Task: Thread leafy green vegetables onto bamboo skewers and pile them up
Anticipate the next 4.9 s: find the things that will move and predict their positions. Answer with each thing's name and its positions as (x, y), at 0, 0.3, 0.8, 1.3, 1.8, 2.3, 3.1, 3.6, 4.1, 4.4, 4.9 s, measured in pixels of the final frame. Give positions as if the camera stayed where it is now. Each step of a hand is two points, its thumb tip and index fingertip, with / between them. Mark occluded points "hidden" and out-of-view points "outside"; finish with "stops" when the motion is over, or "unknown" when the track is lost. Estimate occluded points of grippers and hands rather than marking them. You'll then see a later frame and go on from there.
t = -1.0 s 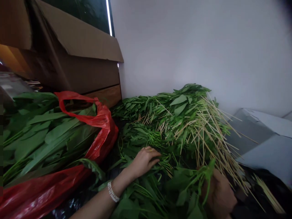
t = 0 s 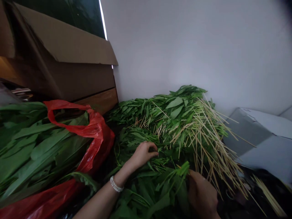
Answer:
bamboo skewer full of leafy greens: (179, 173) (167, 163) (165, 162) (164, 162) (164, 162) (164, 162) (162, 164) (151, 181) (152, 180) (155, 174) (163, 163)
leafy green sprig: hidden hidden hidden hidden hidden hidden hidden hidden (157, 169) (151, 160) (151, 162)
left hand: (159, 154)/(157, 153) (159, 153)/(157, 149) (158, 150)/(158, 148) (159, 152)/(159, 150) (159, 153)/(160, 152) (160, 153)/(159, 153) (159, 159)/(161, 156) (163, 163)/(164, 160) (161, 173)/(163, 173) (159, 155)/(159, 152) (159, 152)/(160, 150)
right hand: (188, 178)/(183, 172) (184, 176)/(177, 166) (182, 176)/(174, 165) (181, 176)/(173, 165) (179, 176)/(173, 165) (179, 176)/(172, 166) (177, 177)/(169, 168) (166, 190)/(160, 184) (167, 188)/(161, 182) (171, 184)/(164, 176) (178, 176)/(172, 167)

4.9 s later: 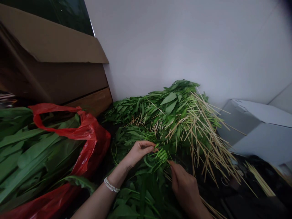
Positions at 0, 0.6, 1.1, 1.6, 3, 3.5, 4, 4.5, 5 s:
bamboo skewer full of leafy greens: (160, 159) (160, 159) (159, 158) (150, 170) (151, 170) (161, 157) (168, 152) (167, 152) (161, 156)
leafy green sprig: hidden hidden hidden hidden hidden hidden (146, 165) (150, 155) (150, 154)
left hand: (155, 148)/(156, 146) (156, 150)/(156, 148) (157, 153)/(156, 149) (148, 154)/(153, 150) (151, 142)/(155, 142) (146, 144)/(151, 145) (143, 166)/(152, 173) (151, 149)/(151, 147) (154, 148)/(153, 144)
right hand: (175, 170)/(168, 162) (174, 170)/(168, 162) (173, 171)/(166, 163) (167, 181)/(159, 173) (167, 178)/(160, 173) (176, 168)/(171, 160) (181, 162)/(176, 156) (180, 163)/(175, 157) (174, 167)/(169, 161)

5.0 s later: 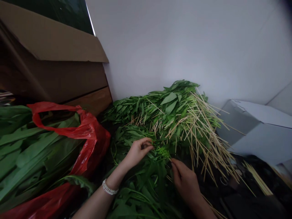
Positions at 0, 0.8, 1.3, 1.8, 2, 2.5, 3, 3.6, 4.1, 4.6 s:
bamboo skewer full of leafy greens: (161, 156) (160, 156) (160, 156) (160, 156) (160, 156) (159, 158) (152, 147) (163, 131) (154, 104) (174, 95)
left hand: (154, 147)/(153, 144) (153, 144)/(155, 140) (155, 149)/(155, 146) (156, 149)/(156, 146) (156, 150)/(156, 147) (156, 152)/(156, 151) (154, 147)/(156, 144) (157, 160)/(157, 156) (154, 161)/(157, 158) (153, 160)/(157, 158)
right hand: (174, 166)/(169, 160) (173, 167)/(168, 160) (174, 167)/(169, 160) (173, 168)/(168, 160) (174, 168)/(167, 161) (173, 169)/(166, 162) (175, 166)/(170, 159) (191, 159)/(186, 153) (206, 125)/(201, 115) (207, 101)/(202, 96)

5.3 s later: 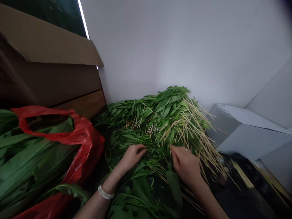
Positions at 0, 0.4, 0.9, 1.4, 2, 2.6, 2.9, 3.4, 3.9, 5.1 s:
thin bamboo skewer: hidden hidden hidden hidden (172, 168) (176, 172) (176, 167) (171, 166) (171, 169) (169, 155)
leafy green sprig: hidden hidden hidden (145, 158) (146, 166) (146, 160) (143, 162) (144, 166) (143, 166) (142, 164)
broad green leaf with stem: (174, 187) (161, 184) (142, 179) (141, 185) stops
left hand: (146, 149)/(148, 150) (138, 151)/(143, 146) (139, 146)/(141, 145) (145, 151)/(141, 154) (150, 166)/(148, 164) (146, 151)/(146, 147) (144, 146)/(148, 140) (150, 151)/(150, 149) (151, 153)/(151, 150) (147, 146)/(147, 144)
right hand: (175, 152)/(171, 148) (168, 162)/(163, 156) (157, 177)/(152, 178) (166, 172)/(165, 172) (168, 162)/(168, 165) (166, 161)/(164, 162) (169, 159)/(164, 160) (167, 164)/(161, 157) (165, 165)/(160, 159) (170, 168)/(160, 161)

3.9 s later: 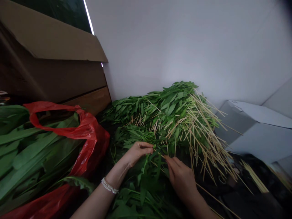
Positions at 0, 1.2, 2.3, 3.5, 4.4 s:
thin bamboo skewer: (176, 167) (174, 153) (185, 157) (174, 161) (173, 162)
leafy green sprig: (146, 163) (145, 160) (162, 162) (156, 167) (155, 167)
leafy green sprig: hidden hidden (152, 168) (148, 157) (146, 160)
left hand: (155, 150)/(154, 147) (151, 143)/(150, 141) (158, 156)/(161, 156) (153, 144)/(152, 143) (151, 144)/(150, 143)
right hand: (169, 162)/(164, 156) (174, 167)/(164, 159) (183, 158)/(178, 150) (175, 163)/(169, 156) (175, 165)/(167, 156)

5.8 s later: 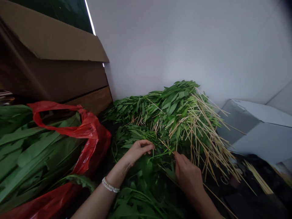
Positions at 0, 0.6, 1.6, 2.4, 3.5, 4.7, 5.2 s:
thin bamboo skewer: (177, 158) (173, 159) (172, 161) (173, 163) (167, 167) (171, 163) (172, 163)
leafy green sprig: (156, 158) (154, 158) (154, 160) (155, 162) (151, 171) (154, 165) (154, 165)
leafy green sprig: (151, 159) (148, 157) (147, 158) (150, 160) (149, 168) (152, 163) (152, 163)
left hand: (156, 147)/(155, 147) (150, 141)/(150, 139) (153, 143)/(154, 142) (158, 149)/(159, 150) (152, 147)/(153, 146) (153, 144)/(153, 144) (154, 145)/(154, 145)
right hand: (178, 160)/(173, 153) (175, 162)/(169, 155) (176, 165)/(168, 156) (175, 164)/(167, 156) (169, 168)/(162, 166) (173, 163)/(167, 158) (173, 163)/(167, 158)

